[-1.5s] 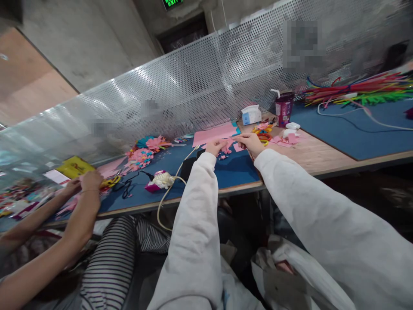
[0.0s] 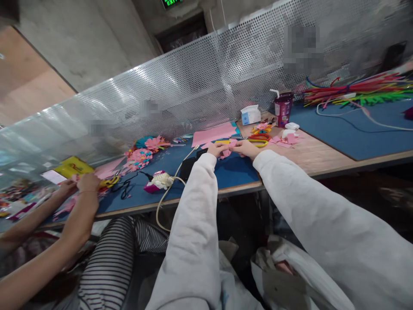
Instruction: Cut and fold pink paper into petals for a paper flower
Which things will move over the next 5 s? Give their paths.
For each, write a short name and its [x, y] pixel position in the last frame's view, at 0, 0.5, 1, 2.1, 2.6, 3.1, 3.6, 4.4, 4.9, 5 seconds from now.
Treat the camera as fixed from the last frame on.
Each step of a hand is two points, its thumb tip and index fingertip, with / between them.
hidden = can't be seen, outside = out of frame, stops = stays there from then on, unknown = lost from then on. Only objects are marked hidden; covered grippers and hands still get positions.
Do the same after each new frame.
small pink paper piece: [228, 148] [230, 148] [230, 147] [229, 147] [229, 147] [229, 146] [230, 146] [222, 136] [213, 135] [214, 136]
left hand: [231, 147]/[229, 147] [231, 146]/[229, 146] [231, 145]/[229, 144] [229, 143]/[228, 143] [230, 143]/[229, 143] [230, 143]/[229, 143] [231, 145]/[230, 144] [229, 138]/[226, 140] [218, 136]/[215, 139] [219, 138]/[215, 139]
right hand: [227, 150]/[234, 151] [227, 152]/[235, 153] [227, 152]/[237, 153] [227, 153]/[234, 155] [228, 150]/[236, 151] [229, 144]/[234, 146] [232, 139]/[236, 141] [231, 140]/[237, 143] [254, 142]/[255, 140] [254, 143]/[257, 140]

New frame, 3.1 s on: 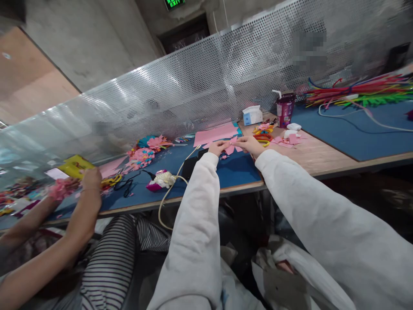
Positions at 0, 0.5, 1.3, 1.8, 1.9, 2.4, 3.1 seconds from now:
small pink paper piece: [231, 146] [232, 146] [224, 136] [215, 135] [216, 135] [219, 136] [226, 145]
yellow-handled scissors: [262, 142] [262, 142] [262, 142] [253, 142] [252, 142] [252, 142] [242, 128]
left hand: [232, 143]/[231, 143] [233, 145]/[232, 144] [231, 138]/[228, 140] [220, 136]/[217, 139] [220, 137]/[217, 139] [222, 140]/[221, 141] [232, 141]/[226, 142]
right hand: [231, 143]/[236, 145] [234, 139]/[237, 141] [233, 139]/[239, 143] [256, 142]/[257, 140] [255, 144]/[258, 140] [255, 141]/[259, 140] [243, 134]/[246, 133]

